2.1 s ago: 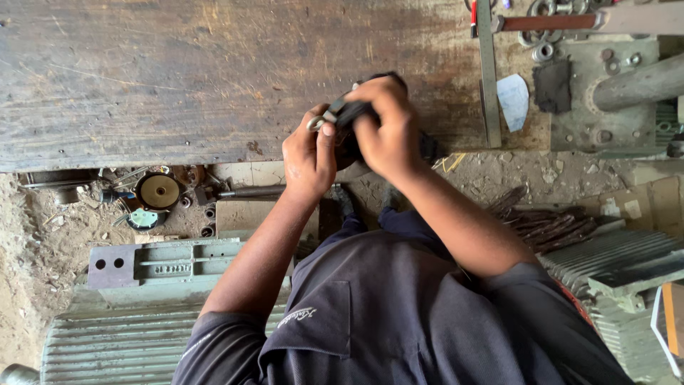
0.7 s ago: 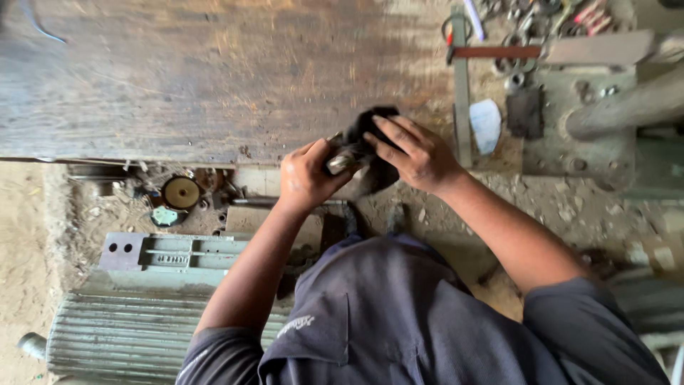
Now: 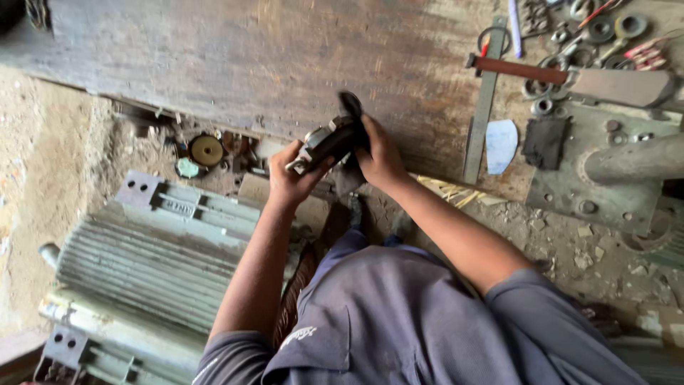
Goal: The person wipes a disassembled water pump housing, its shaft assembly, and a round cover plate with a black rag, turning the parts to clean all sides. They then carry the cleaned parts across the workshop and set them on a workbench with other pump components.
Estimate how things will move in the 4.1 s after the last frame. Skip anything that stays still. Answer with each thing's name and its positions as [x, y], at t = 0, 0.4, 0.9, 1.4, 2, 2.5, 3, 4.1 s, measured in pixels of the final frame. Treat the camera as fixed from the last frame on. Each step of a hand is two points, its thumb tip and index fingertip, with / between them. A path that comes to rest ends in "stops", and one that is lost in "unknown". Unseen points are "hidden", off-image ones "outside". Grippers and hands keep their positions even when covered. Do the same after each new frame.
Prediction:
round metal pump cover with brass bushing and eye bolt: [329, 144] [325, 143] [327, 140] [337, 131] [341, 133] [341, 121] [346, 105] [357, 112]
black rag: [354, 134] [351, 127] [348, 139] [327, 123] [340, 154] [352, 184] [371, 129] [382, 117]
left hand: [330, 161]/[313, 152] [327, 158]/[307, 154] [330, 148]/[313, 149] [345, 144]/[335, 134] [345, 133]/[344, 128] [350, 119]/[336, 120] [354, 117]/[333, 124] [355, 92]/[351, 92]
right hand: [361, 148]/[356, 113] [356, 147]/[353, 110] [356, 135]/[350, 99] [355, 149]/[331, 119] [337, 137]/[320, 129] [336, 119]/[324, 94] [369, 95]/[372, 68] [381, 130]/[393, 97]

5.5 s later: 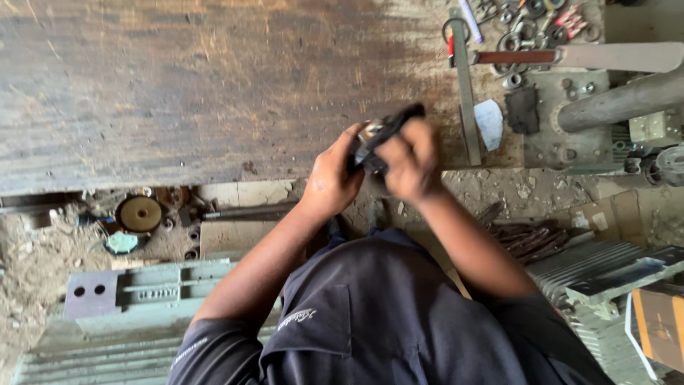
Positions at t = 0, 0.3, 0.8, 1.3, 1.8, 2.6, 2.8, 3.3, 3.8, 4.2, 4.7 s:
round metal pump cover with brass bushing and eye bolt: [369, 148] [372, 147] [355, 127] [348, 149] [334, 145] [329, 195] [329, 196] [328, 199] [336, 206] [350, 207] [335, 163]
black rag: [395, 128] [387, 115] [384, 155] [404, 166] [404, 182] [413, 191] [412, 190] [416, 199] [417, 219] [441, 219] [456, 230]
left hand: [358, 168]/[363, 121] [357, 166]/[358, 124] [340, 150]/[328, 100] [324, 156]/[315, 115] [298, 166]/[289, 117] [253, 196]/[282, 189] [248, 191]/[285, 185] [247, 187]/[288, 183] [268, 173]/[318, 156] [268, 183]/[320, 161] [255, 171]/[304, 148]
right hand: [404, 145]/[398, 131] [406, 134]/[404, 117] [402, 97]/[393, 77] [424, 110]/[418, 107] [396, 177]/[391, 131] [402, 209]/[394, 157] [401, 208]/[391, 158] [405, 222]/[399, 164] [398, 258]/[417, 192] [427, 255]/[461, 194] [476, 251]/[506, 242]

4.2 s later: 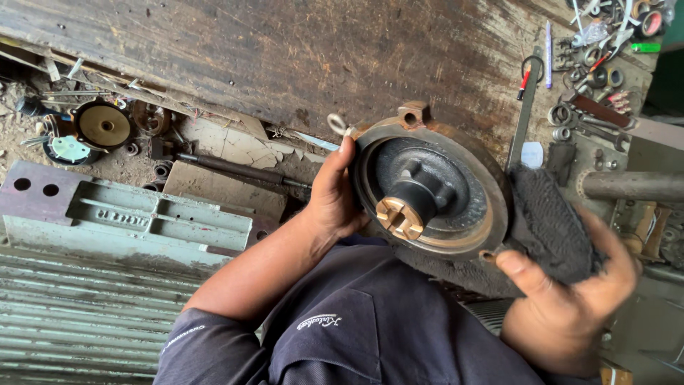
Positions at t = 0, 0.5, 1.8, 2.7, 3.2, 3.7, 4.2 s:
round metal pump cover with brass bushing and eye bolt: [430, 190] [407, 144] [388, 128] [403, 132] [428, 148] [579, 201] [639, 239]
black rag: [540, 230] [557, 245] [371, 209] [447, 154] [512, 180] [655, 201] [671, 220]
left hand: [343, 137]/[393, 136] [324, 119]/[375, 117] [326, 118]/[347, 123] [337, 117]/[371, 123] [365, 140]/[393, 135] [469, 255]/[502, 183] [605, 349]/[602, 251]
right hand: [515, 260]/[566, 212] [571, 270]/[624, 269] [398, 196]/[380, 178] [402, 195]/[412, 152] [560, 122]/[544, 111] [647, 206]/[656, 157] [680, 218]/[666, 175]

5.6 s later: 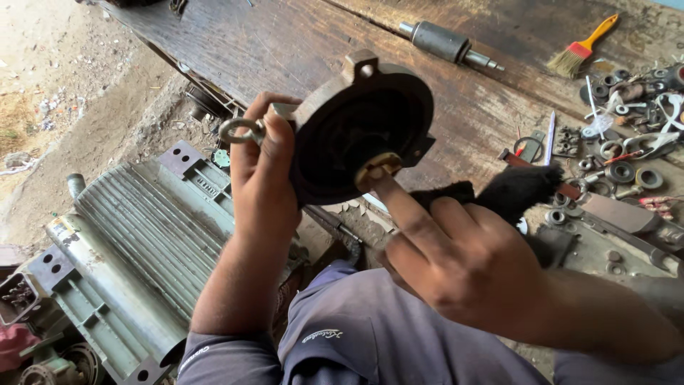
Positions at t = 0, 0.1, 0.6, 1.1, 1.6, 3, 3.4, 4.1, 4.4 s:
round metal pump cover with brass bushing and eye bolt: [361, 134] [355, 129] [350, 117] [354, 116] [358, 116] [344, 133] [357, 168] [370, 163] [365, 161]
black rag: [497, 198] [493, 198] [455, 170] [463, 184] [446, 176] [416, 220] [444, 171] [423, 155] [420, 170]
left hand: [277, 116]/[296, 106] [268, 112]/[285, 97] [287, 90]/[302, 87] [294, 87]/[310, 97] [299, 92]/[317, 103] [276, 120]/[307, 115] [311, 137]/[340, 130] [334, 144]/[347, 140] [350, 145]/[357, 147]
right hand: [401, 240]/[426, 243] [400, 240]/[420, 245] [368, 190]/[367, 185] [363, 223]/[382, 205] [350, 199]/[368, 177] [408, 173]/[410, 149] [401, 196]/[410, 177] [403, 182]/[410, 174] [377, 170]/[372, 155]

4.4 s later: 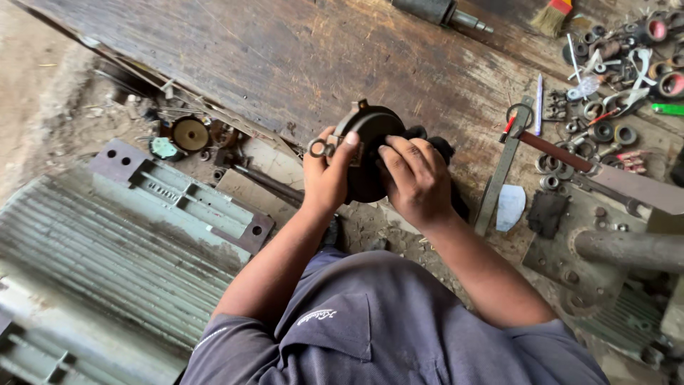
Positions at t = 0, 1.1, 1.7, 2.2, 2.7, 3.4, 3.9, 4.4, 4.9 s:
round metal pump cover with brass bushing and eye bolt: [369, 152] [353, 125] [324, 118] [330, 114] [340, 114] [357, 151] [363, 159] [365, 171] [362, 146]
black rag: [436, 158] [371, 182] [381, 106] [344, 154] [324, 183] [371, 147] [375, 137] [371, 145] [353, 179]
left hand: [352, 137]/[355, 136] [352, 120]/[335, 123] [322, 99]/[321, 105] [327, 100]/[318, 98] [327, 126]/[324, 102] [320, 102]/[351, 115] [336, 116]/[359, 131] [334, 115]/[355, 130] [317, 100]/[346, 114]
right hand: [385, 162]/[381, 147] [366, 160]/[374, 145] [349, 147]/[352, 141] [340, 158]/[338, 150] [352, 151]/[353, 145] [355, 136]/[358, 125] [328, 159]/[313, 134] [355, 160]/[335, 146] [355, 155]/[355, 123]

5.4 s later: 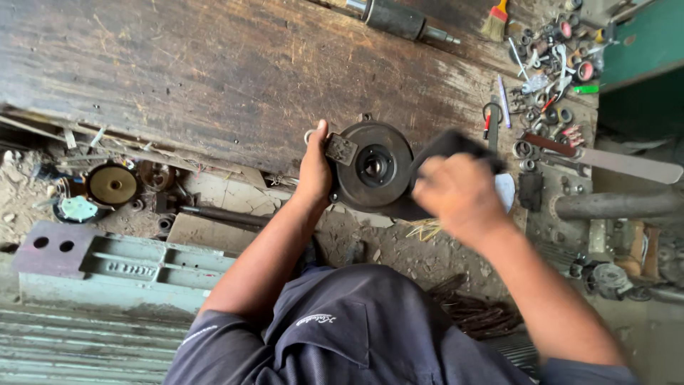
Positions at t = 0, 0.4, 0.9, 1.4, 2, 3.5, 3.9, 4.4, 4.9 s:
round metal pump cover with brass bushing and eye bolt: [371, 165] [365, 156] [345, 140] [338, 149] [341, 182] [61, 37] [74, 44] stops
black rag: [447, 160] [403, 169] [396, 209] [362, 210] [402, 194] [443, 253] [434, 256] [427, 241] [445, 243]
left hand: [320, 125]/[351, 138] [313, 118]/[344, 132] [281, 119]/[305, 121] [270, 125]/[292, 130] [281, 150]/[301, 163] [97, 21]/[79, 7] [123, 45]/[114, 37] [275, 57]/[269, 35] [371, 45]/[378, 16]
right hand: [425, 192]/[415, 187] [398, 191]/[397, 158] [435, 191]/[424, 167] [368, 225]/[352, 207] [426, 181]/[405, 169] [458, 254]/[454, 237] [461, 256]/[453, 238] [451, 249]/[444, 225] [463, 252]/[457, 234]

